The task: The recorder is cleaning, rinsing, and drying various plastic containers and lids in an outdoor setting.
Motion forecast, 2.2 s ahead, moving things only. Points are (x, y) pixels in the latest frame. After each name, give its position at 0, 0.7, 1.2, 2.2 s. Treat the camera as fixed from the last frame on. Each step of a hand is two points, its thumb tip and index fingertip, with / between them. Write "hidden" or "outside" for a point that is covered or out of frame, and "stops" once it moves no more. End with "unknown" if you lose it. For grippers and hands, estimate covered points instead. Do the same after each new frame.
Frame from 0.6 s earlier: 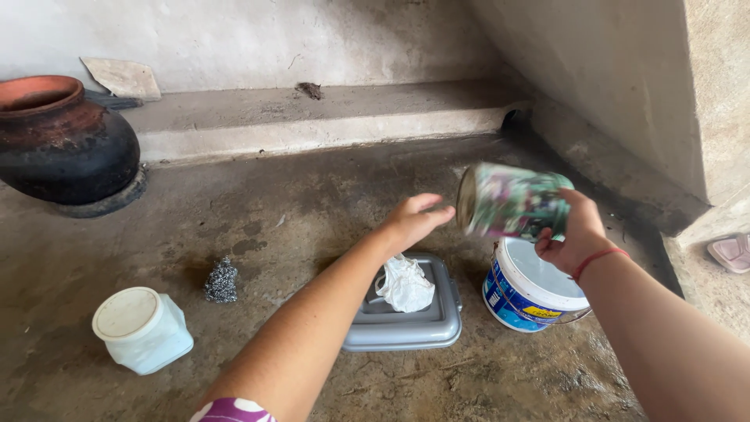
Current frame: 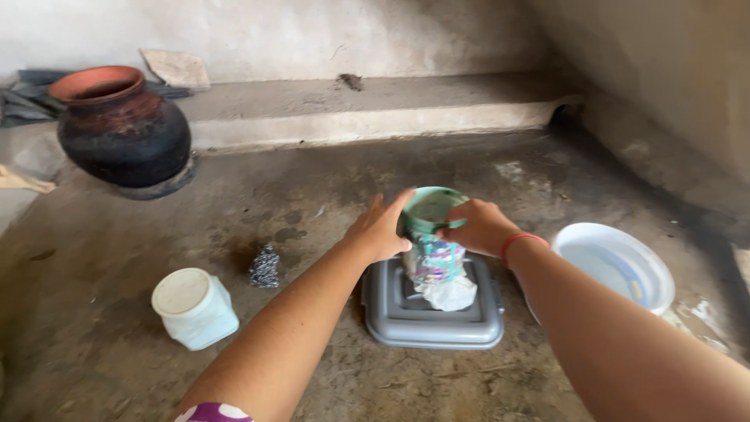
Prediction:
green printed plastic container: (432, 234) (337, 232) (334, 224) (339, 231)
left hand: (408, 249)/(410, 189) (328, 246)/(327, 234) (338, 253)/(322, 223) (399, 272)/(393, 245)
right hand: (440, 236)/(448, 225) (385, 250)/(385, 241) (395, 253)/(395, 249) (442, 255)/(439, 253)

